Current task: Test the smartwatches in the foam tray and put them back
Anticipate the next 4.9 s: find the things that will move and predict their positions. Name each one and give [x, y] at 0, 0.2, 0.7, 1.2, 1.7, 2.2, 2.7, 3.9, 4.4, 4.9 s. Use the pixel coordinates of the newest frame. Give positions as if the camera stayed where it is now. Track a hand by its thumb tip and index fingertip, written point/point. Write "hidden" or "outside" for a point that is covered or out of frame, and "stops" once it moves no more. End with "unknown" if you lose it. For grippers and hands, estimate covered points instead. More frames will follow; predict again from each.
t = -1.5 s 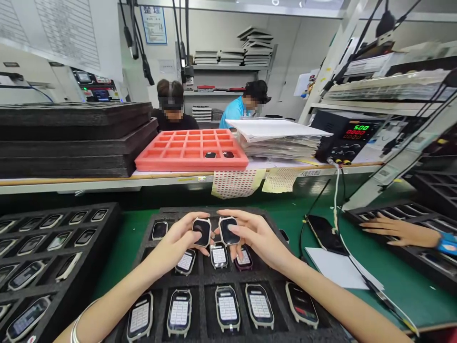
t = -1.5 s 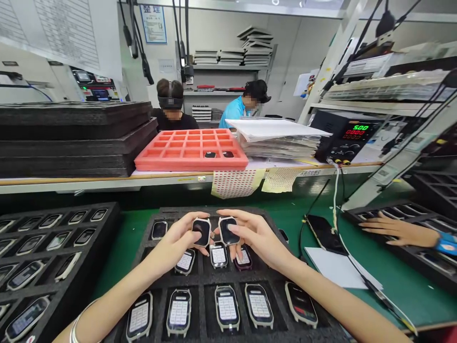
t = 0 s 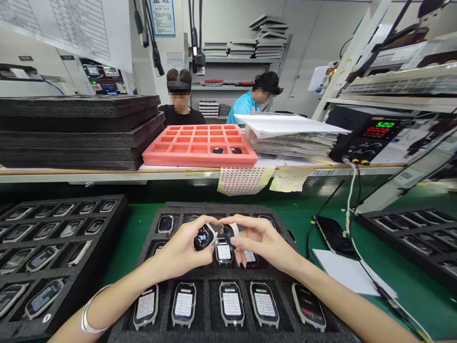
silver square smartwatch: [204, 237] [205, 234] [204, 233] [204, 233] [203, 232] [203, 232] [201, 230] [207, 228] [210, 228] [211, 227]
silver square smartwatch: [230, 233] [230, 233] [231, 233] [230, 232] [230, 231] [232, 232] [233, 231] [236, 228] [241, 221] [239, 221]
left hand: [213, 246]/[223, 227] [213, 242]/[222, 224] [213, 241]/[219, 222] [211, 240]/[217, 222] [211, 239]/[217, 222] [211, 238]/[217, 221] [210, 237]/[215, 219] [206, 228]/[215, 213] [217, 224]/[219, 215] [220, 225]/[220, 216]
right hand: [231, 239]/[218, 217] [230, 241]/[217, 217] [230, 241]/[218, 218] [229, 240]/[218, 216] [230, 239]/[218, 219] [232, 239]/[220, 217] [233, 239]/[221, 217] [234, 226]/[226, 208] [239, 234]/[233, 211] [238, 230]/[232, 212]

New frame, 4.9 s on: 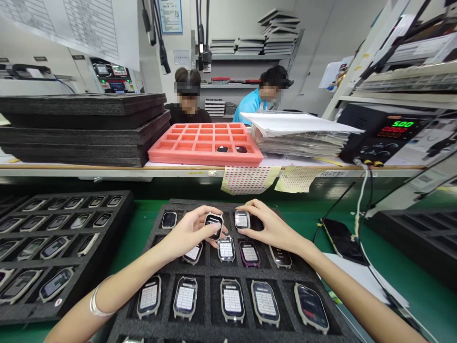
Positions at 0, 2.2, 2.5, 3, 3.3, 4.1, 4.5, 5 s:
silver square smartwatch: [169, 220] [167, 222] [166, 225] [163, 220] [160, 214] [165, 224] stops
silver square smartwatch: hidden hidden [194, 203] [194, 211] [194, 214] [193, 218] stops
left hand: [223, 223]/[223, 215] [185, 212]/[175, 210] [186, 219]/[180, 218] [176, 209]/[183, 206] [169, 201]/[181, 202] [182, 226]/[180, 200] [181, 225]/[182, 200] [180, 226]/[183, 203]

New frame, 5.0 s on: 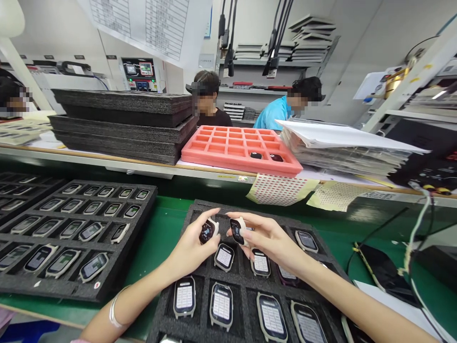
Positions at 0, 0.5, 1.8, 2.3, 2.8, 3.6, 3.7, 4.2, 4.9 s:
silver square smartwatch: [238, 231] [237, 233] [240, 231] [242, 227] [243, 229] stops
left hand: [219, 233]/[220, 209] [217, 231]/[220, 212] [218, 228]/[214, 206] [213, 213]/[220, 214] [213, 216]/[220, 215] [222, 224]/[225, 211] [222, 224]/[224, 211] [218, 222]/[222, 210] [219, 220]/[222, 214]
right hand: [240, 230]/[226, 210] [239, 232]/[225, 212] [244, 228]/[228, 210] [243, 220]/[233, 209] [243, 224]/[233, 210] [252, 215]/[239, 205] stops

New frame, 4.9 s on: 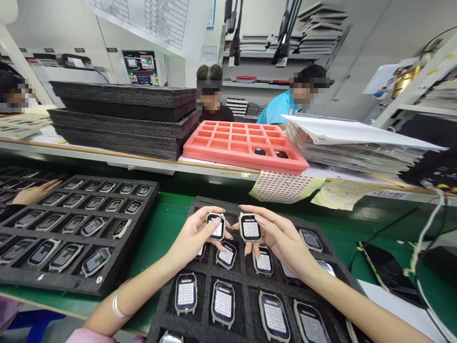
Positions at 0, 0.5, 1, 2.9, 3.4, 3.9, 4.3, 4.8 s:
silver square smartwatch: [216, 226] [213, 227] [215, 231] hidden hidden hidden [241, 250] [239, 255]
silver square smartwatch: [250, 227] [251, 231] [255, 237] hidden hidden [286, 249] [286, 257] [288, 262]
left hand: [222, 219]/[225, 212] [216, 214]/[223, 214] [215, 227]/[226, 214] unknown
right hand: [254, 217]/[241, 205] [247, 223]/[239, 215] [252, 230]/[243, 219] unknown

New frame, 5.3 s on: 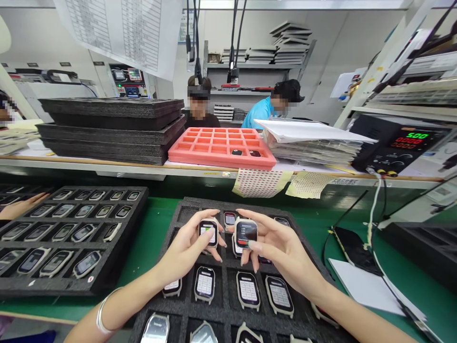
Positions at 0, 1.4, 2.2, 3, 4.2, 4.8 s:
silver square smartwatch: [208, 233] [205, 229] [192, 211] hidden hidden hidden
silver square smartwatch: [246, 233] [245, 234] [211, 214] [211, 218] stops
left hand: [214, 230]/[220, 211] [218, 237]/[212, 204] [198, 217]/[199, 202] [209, 217]/[213, 214] [212, 210]/[218, 203] [221, 213]/[224, 209]
right hand: [248, 239]/[238, 209] [243, 246]/[236, 209] [211, 221]/[207, 207] [214, 228]/[211, 204] [220, 246]/[213, 217] [246, 229]/[237, 217]

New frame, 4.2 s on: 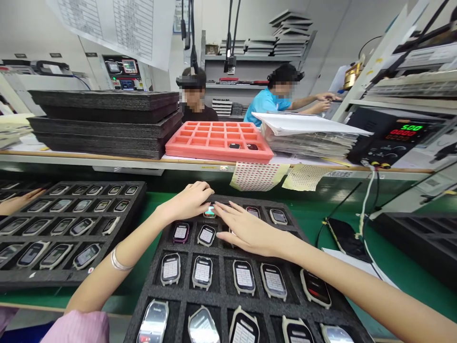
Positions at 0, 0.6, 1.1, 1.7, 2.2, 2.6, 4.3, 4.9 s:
silver square smartwatch: [228, 211] [228, 211] [231, 212] [237, 196] [224, 213] [234, 219] hidden hidden
silver square smartwatch: [253, 212] [253, 213] [253, 214] [264, 206] [255, 216] [265, 222] hidden hidden
left hand: [210, 202]/[216, 196] [219, 204]/[222, 201] [227, 219]/[228, 210] [241, 205]/[235, 190] [227, 226]/[231, 203] [238, 220]/[241, 208] unknown
right hand: [218, 236]/[211, 208] [243, 220]/[234, 209] [253, 221]/[254, 216] [269, 204]/[250, 201] [251, 231]/[249, 202] [264, 216]/[255, 208] unknown

